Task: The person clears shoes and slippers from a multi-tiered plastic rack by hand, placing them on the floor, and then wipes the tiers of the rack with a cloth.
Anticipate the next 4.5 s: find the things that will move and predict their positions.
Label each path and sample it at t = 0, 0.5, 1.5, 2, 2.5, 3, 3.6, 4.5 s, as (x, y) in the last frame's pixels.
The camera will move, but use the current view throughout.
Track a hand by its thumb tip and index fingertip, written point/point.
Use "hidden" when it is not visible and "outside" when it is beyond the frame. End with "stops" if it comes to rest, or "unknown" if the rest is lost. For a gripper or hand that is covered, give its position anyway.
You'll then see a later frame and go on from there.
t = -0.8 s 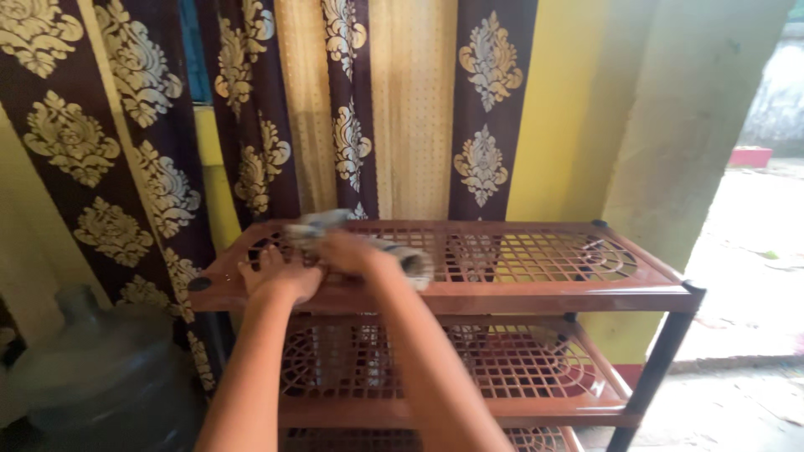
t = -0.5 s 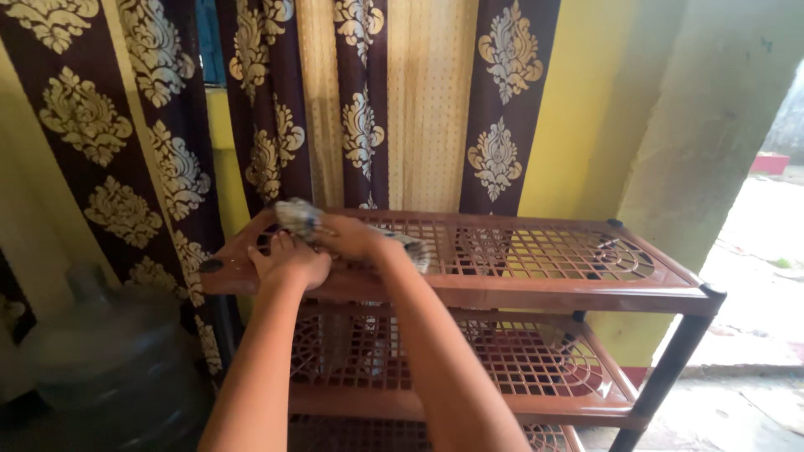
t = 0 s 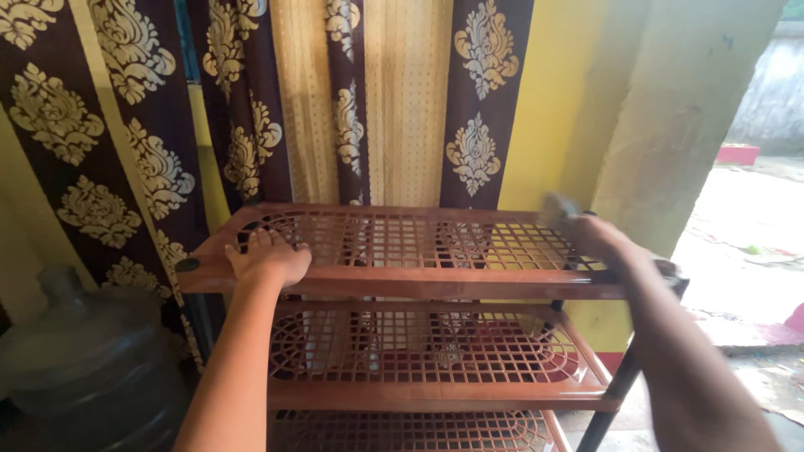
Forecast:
grey-white checked cloth: (572, 221) (525, 231) (483, 231) (560, 268) (528, 316) (509, 338) (285, 337) (533, 334)
left hand: (302, 245)/(273, 228) (302, 244)/(273, 228) (290, 239)/(277, 238) (290, 246)/(281, 257) (362, 315)/(325, 292) (345, 382)/(320, 353) (328, 405)/(281, 348) (329, 406)/(271, 355)
right hand: (563, 235)/(561, 236) (482, 223)/(484, 226) (449, 236)/(454, 230) (543, 283)/(550, 266) (516, 342)/(533, 311) (502, 355)/(516, 341) (296, 369)/(285, 348) (550, 343)/(543, 336)

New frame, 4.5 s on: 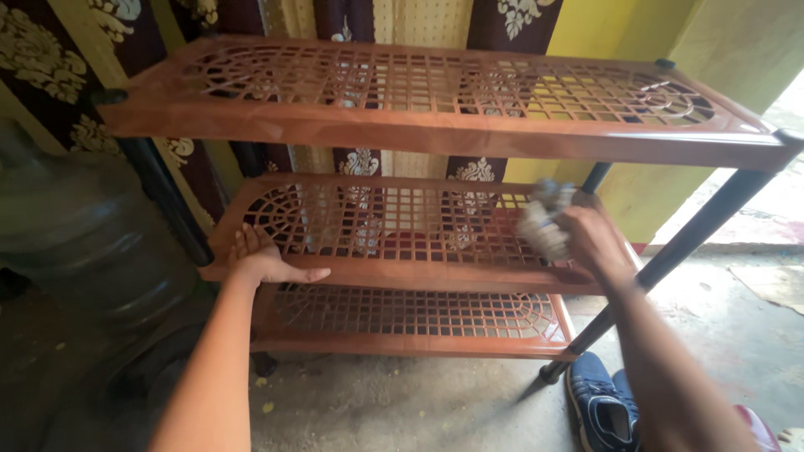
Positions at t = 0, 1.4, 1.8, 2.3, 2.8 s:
grey-white checked cloth: (548, 221) (511, 210) (553, 214) (369, 210) (327, 238)
right hand: (565, 231)/(559, 224) (524, 214)/(524, 206) (567, 217)/(571, 214) (383, 238)/(387, 235) (341, 252)/(349, 240)

